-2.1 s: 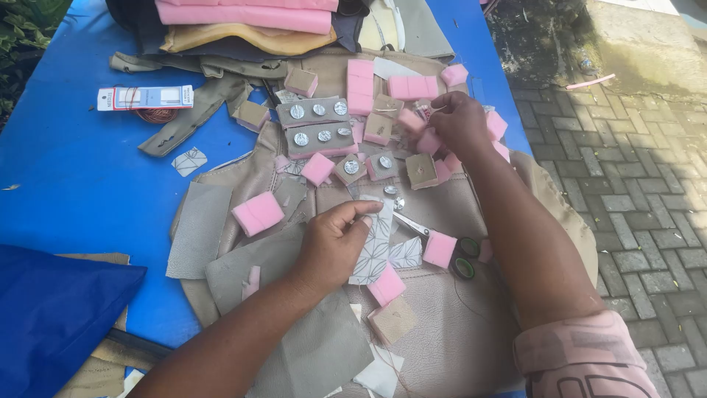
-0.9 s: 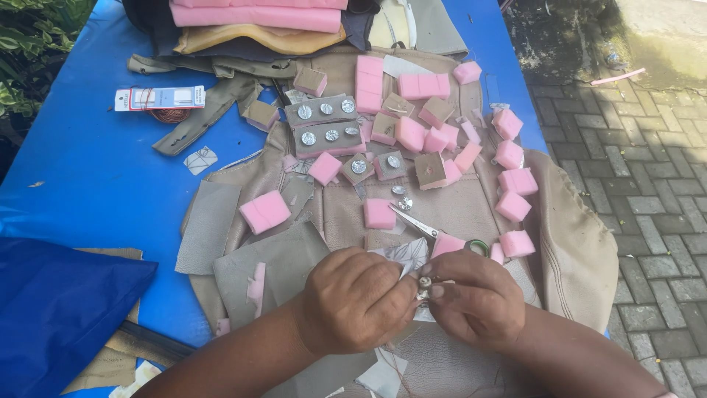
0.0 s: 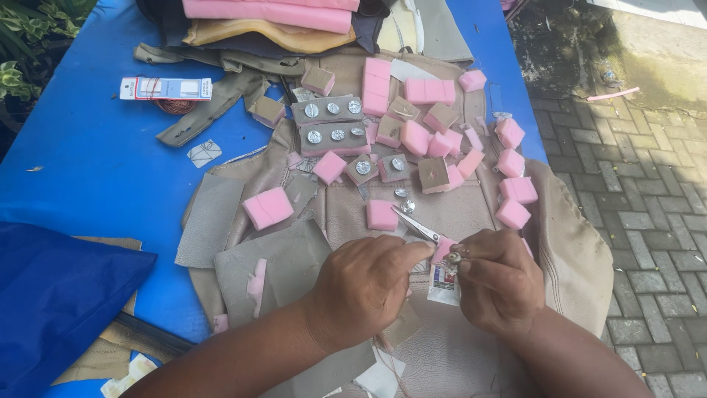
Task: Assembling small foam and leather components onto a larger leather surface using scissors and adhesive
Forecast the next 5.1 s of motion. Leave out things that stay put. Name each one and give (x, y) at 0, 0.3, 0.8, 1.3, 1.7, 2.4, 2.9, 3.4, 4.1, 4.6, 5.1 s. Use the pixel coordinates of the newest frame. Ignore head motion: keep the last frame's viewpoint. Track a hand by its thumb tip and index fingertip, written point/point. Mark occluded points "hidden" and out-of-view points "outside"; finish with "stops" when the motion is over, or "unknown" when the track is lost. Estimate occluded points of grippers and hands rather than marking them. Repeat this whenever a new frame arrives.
small white glue tube: (444, 282) (429, 283) (429, 268) (435, 274) (443, 263) (434, 264) (424, 271) (426, 274) (424, 290) (425, 274) (420, 275)
grey leather strip with patterned back: (421, 265) (401, 235) (413, 241) (412, 240) (408, 241) (404, 231) (400, 222) (403, 228) (424, 245) (408, 228) (417, 236)
left hand: (402, 258)/(427, 248) (396, 238)/(406, 217) (403, 254)/(417, 231) (403, 248)/(415, 228) (390, 229)/(407, 216) (401, 252)/(402, 262) (395, 246)/(407, 241) (396, 249)/(403, 254) (403, 263)/(420, 235) (389, 251)/(402, 211) (395, 258)/(416, 227)
right hand: (462, 262)/(466, 265) (441, 258)/(442, 262) (435, 244)/(444, 242) (435, 247)/(443, 241) (438, 236)/(441, 230) (431, 238)/(433, 231) (423, 249)/(424, 243) (428, 250)/(424, 243) (429, 278)/(432, 277) (425, 251)/(442, 240) (420, 251)/(445, 249)

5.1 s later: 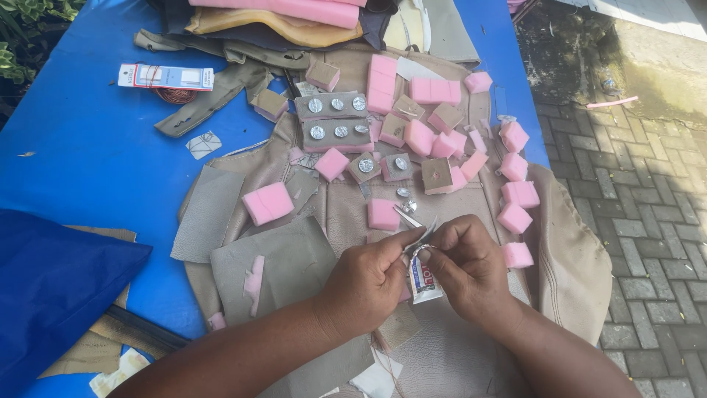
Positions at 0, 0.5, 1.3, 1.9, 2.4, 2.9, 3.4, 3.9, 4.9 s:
small white glue tube: (423, 276) (435, 268) (423, 270) (407, 254) (418, 250) (440, 247) (435, 226) hidden hidden
grey leather strip with patterned back: (421, 237) (406, 225) (406, 234) (403, 224) (415, 229) (399, 223) (467, 232) (451, 247) (429, 267)
pink foam block: (404, 292) (404, 292) (404, 292) (404, 292) (404, 292) (404, 292) (398, 287) (400, 235) (411, 240)
left hand: (398, 258)/(420, 228) (391, 239)/(403, 240) (414, 253)/(411, 241) (394, 236)/(385, 256) (402, 241)/(412, 226) (380, 226)/(389, 234) (401, 255)/(404, 235) (400, 244)/(404, 206) (394, 245)/(416, 221)
right hand: (423, 252)/(449, 251) (437, 240)/(441, 240) (429, 252)/(435, 240) (412, 270)/(422, 254) (423, 252)/(431, 241) (447, 237)/(437, 221) (476, 233)/(483, 227) (462, 246)/(451, 242) (427, 259)/(431, 244)

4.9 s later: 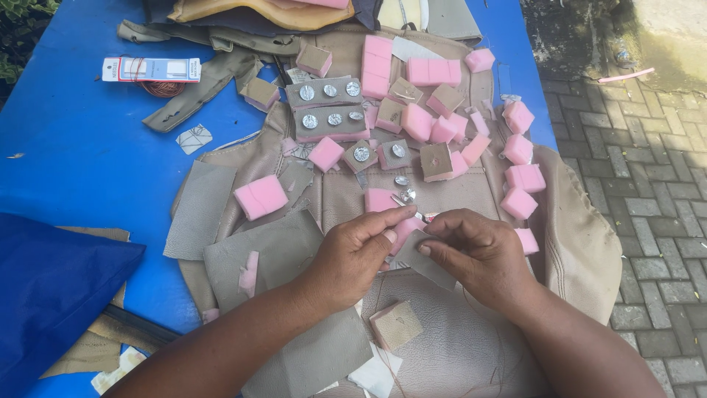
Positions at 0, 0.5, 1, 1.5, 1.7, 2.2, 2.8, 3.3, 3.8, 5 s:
grey leather strip with patterned back: (426, 259) (429, 259) (421, 250) (421, 239) (420, 236) (427, 233) (421, 236) (438, 245) (433, 254) (431, 244)
pink foam block: (405, 232) (405, 230) (404, 229) (406, 218) (406, 217) (408, 221) (408, 217) (420, 229) (417, 242) (404, 211)
left hand: (389, 237)/(412, 211) (400, 239)/(414, 210) (402, 244)/(404, 218) (390, 226)/(398, 210) (389, 228)/(401, 211) (389, 250)/(407, 215) (391, 234)/(401, 211) (385, 220)/(391, 205) (408, 253)/(403, 226) (395, 236)/(397, 201)
right hand: (425, 250)/(428, 235) (424, 246)/(429, 232) (420, 244)/(420, 222) (427, 241)/(429, 219) (419, 242)/(425, 218) (427, 234)/(432, 217) (421, 245)/(431, 212) (426, 242)/(434, 222) (435, 232)/(436, 233) (434, 220)/(435, 219)

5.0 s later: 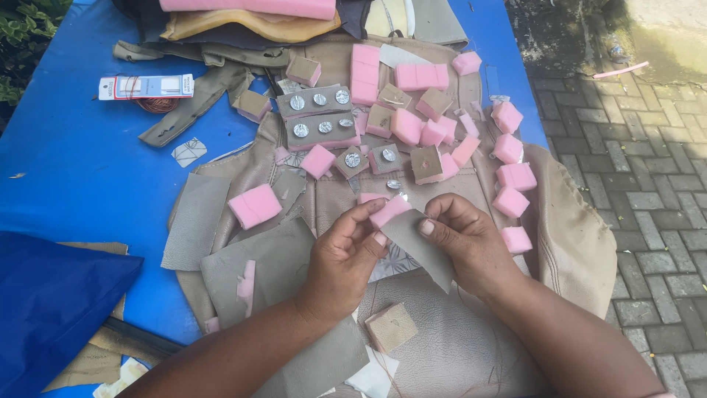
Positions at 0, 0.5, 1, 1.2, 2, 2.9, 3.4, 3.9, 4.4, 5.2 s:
grey leather strip with patterned back: (421, 245) (417, 242) (410, 247) (402, 240) (400, 257) (395, 199) (422, 209) (403, 205) (389, 193) (362, 165)
pink foam block: (391, 213) (386, 213) (384, 218) (388, 220) (402, 220) (392, 240) (391, 252) (379, 246) (372, 234) (339, 199)
scissors with dark handles: hidden hidden hidden hidden hidden hidden hidden (456, 245) (472, 203) (431, 249)
pink foam cube: (371, 199) (371, 199) (371, 199) (396, 184) (418, 184) stops
pink foam cube: (425, 256) (425, 256) (425, 256) (425, 256) (425, 256) (425, 256) (425, 256) (425, 256) (443, 190) (448, 186)
left hand: (384, 238)/(385, 204) (381, 237)/(383, 206) (381, 241)/(379, 219) (385, 241)/(383, 220) (385, 236)/(389, 207) (391, 235)/(398, 218) (395, 257)/(399, 238) (379, 249)/(385, 236) (375, 233)/(380, 226) (348, 206)/(344, 181)
right hand: (423, 222)/(425, 220) (417, 223)/(420, 224) (413, 226)/(416, 224) (414, 231)/(416, 205) (403, 229)/(397, 211) (407, 247)/(405, 251) (411, 235)/(423, 190) (470, 253)/(483, 250) (500, 241)/(512, 245) (440, 296)/(444, 283)

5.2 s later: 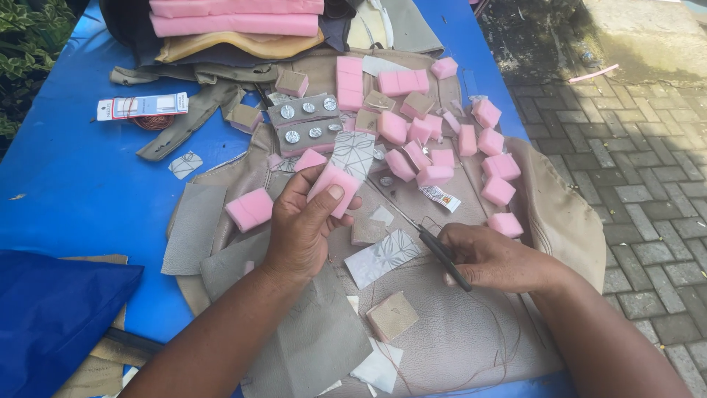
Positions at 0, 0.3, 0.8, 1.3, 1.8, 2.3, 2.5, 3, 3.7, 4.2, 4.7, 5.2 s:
grey leather strip with patterned back: (352, 155) (394, 181) (398, 184) (408, 191) (413, 191) (409, 193) (410, 197) (412, 203) (411, 204) (407, 202) (404, 215) (404, 215)
pink foam block: (334, 189) (360, 210) (355, 209) (359, 215) (363, 219) (362, 218) (362, 224) (364, 229) (364, 235) (366, 237) (366, 236) (371, 219)
scissors with dark handles: (425, 235) (417, 238) (410, 241) (410, 241) (412, 243) (407, 240) (405, 242) (402, 247) (399, 248) (399, 247) (398, 244) (416, 227)
left hand: (342, 193)/(337, 173) (369, 215)/(363, 197) (365, 211)/(359, 197) (371, 219)/(366, 204) (373, 221)/(369, 208) (362, 210)/(364, 205) (366, 217)/(367, 212) (368, 217)/(369, 217) (370, 223)/(368, 225) (372, 227)/(372, 225) (373, 229)/(373, 224) (372, 228)/(370, 207)
right hand: (438, 276)/(441, 268) (429, 282)/(430, 273) (422, 277)/(426, 271) (419, 280)/(423, 273) (420, 280)/(422, 271) (418, 275)/(422, 273) (417, 282)/(420, 273) (411, 288)/(419, 281) (408, 293)/(419, 284) (407, 290)/(417, 280) (409, 288)/(421, 286) (426, 267)/(419, 269)

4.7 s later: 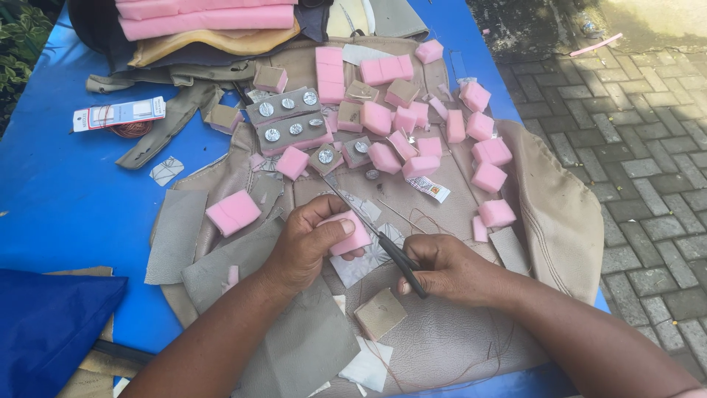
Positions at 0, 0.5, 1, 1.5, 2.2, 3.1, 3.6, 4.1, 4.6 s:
pink foam block: (346, 232) (351, 214) (329, 197) (333, 202) (338, 208) (345, 215) (351, 221) (317, 243) (339, 223)
scissors with dark handles: (382, 238) (397, 220) (391, 223) (383, 228) (383, 230) (384, 229) (389, 228) (411, 205) (415, 207)
left hand: (352, 225)/(353, 220) (350, 225)/(349, 202) (329, 206)/(322, 178) (340, 213)/(335, 182) (347, 217)/(337, 188) (354, 223)/(350, 199) (357, 231)/(357, 201) (315, 222)/(355, 211) (333, 209)/(344, 193)
right hand: (394, 283)/(408, 279) (407, 261)/(404, 263) (395, 272)/(402, 253) (388, 279)/(402, 256) (389, 274)/(405, 261) (390, 271)/(405, 264) (392, 268)/(406, 264) (438, 238)/(452, 211) (444, 236)/(447, 227)

